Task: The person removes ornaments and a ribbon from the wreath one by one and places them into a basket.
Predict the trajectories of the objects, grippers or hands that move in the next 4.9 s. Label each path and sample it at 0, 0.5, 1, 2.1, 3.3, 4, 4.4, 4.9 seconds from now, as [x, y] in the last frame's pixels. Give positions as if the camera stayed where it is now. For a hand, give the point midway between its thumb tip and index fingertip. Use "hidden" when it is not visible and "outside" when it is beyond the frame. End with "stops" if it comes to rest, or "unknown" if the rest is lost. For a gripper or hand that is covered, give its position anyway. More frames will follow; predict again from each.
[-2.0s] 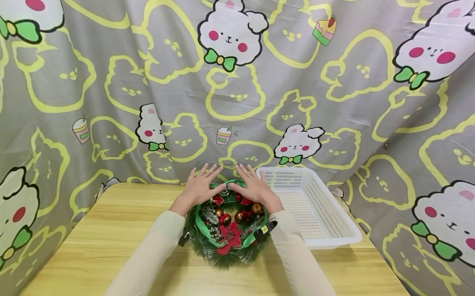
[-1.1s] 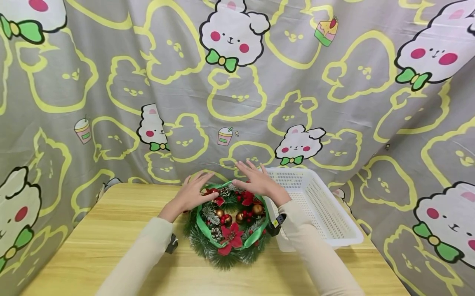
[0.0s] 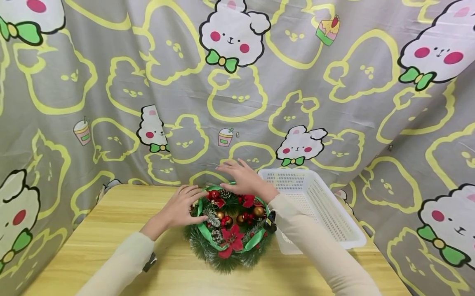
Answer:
shiny red ball ornament: [213, 195] [213, 195] [212, 195] [212, 196] [232, 177] [280, 159] [288, 169] [299, 181]
right hand: [217, 178] [213, 188] [211, 196] [212, 196] [229, 177] [281, 159] [289, 170] [299, 183]

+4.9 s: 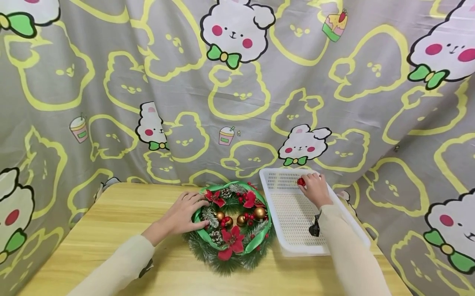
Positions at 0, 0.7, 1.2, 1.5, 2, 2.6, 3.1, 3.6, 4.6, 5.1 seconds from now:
shiny red ball ornament: [301, 182] [299, 189] [300, 192] stops
right hand: [302, 183] [301, 190] [301, 193] [301, 193] [300, 192] [295, 180] [273, 168] [241, 172] [217, 213] [216, 217]

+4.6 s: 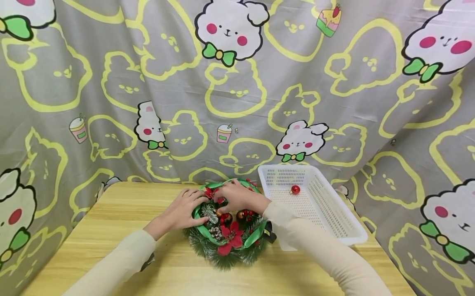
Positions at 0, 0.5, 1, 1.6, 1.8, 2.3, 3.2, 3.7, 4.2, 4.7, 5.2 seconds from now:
gold ball ornament: [219, 209] [219, 207] [220, 208] [220, 208] [219, 208] [217, 200] [216, 184] [240, 160] [278, 154] [301, 165] [309, 179]
right hand: [216, 209] [215, 214] [217, 216] [217, 218] [216, 217] [213, 209] [212, 188] [236, 162] [274, 156] [298, 166] [308, 182]

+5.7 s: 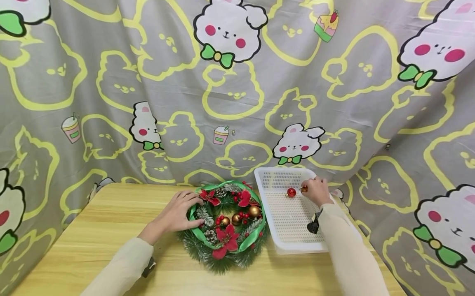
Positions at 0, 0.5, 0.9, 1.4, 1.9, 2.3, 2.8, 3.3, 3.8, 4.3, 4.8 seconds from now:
gold ball ornament: [304, 189] [301, 192] [301, 193] [300, 193] [300, 197] stops
gold ball ornament: [255, 211] [255, 211] [255, 211] [255, 211] [255, 211] [255, 211] [255, 211] [255, 211] [253, 211] [253, 209] [251, 201]
right hand: [303, 191] [300, 194] [300, 197] [299, 197] [300, 193] [294, 182] [271, 174] [252, 199] [250, 212] [249, 213] [247, 205]

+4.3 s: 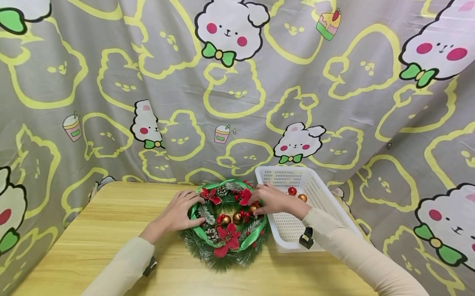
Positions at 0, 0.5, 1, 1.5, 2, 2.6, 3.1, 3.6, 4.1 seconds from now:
gold ball ornament: [255, 207] [252, 200] [257, 175] [274, 161] [283, 170] [286, 182] [284, 188] [283, 190] [283, 193]
right hand: [250, 212] [249, 204] [255, 176] [274, 161] [282, 169] [284, 182] [283, 188] [282, 192] [282, 193]

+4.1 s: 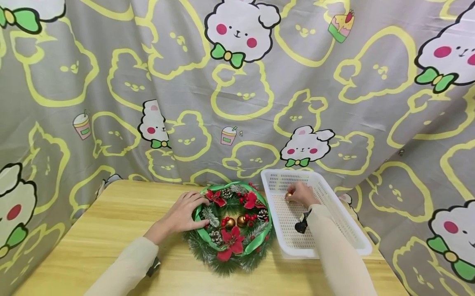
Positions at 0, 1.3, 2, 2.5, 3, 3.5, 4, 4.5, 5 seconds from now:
right hand: [288, 197] [259, 172] [227, 213] [226, 221] [227, 225] [227, 225] [231, 223] stops

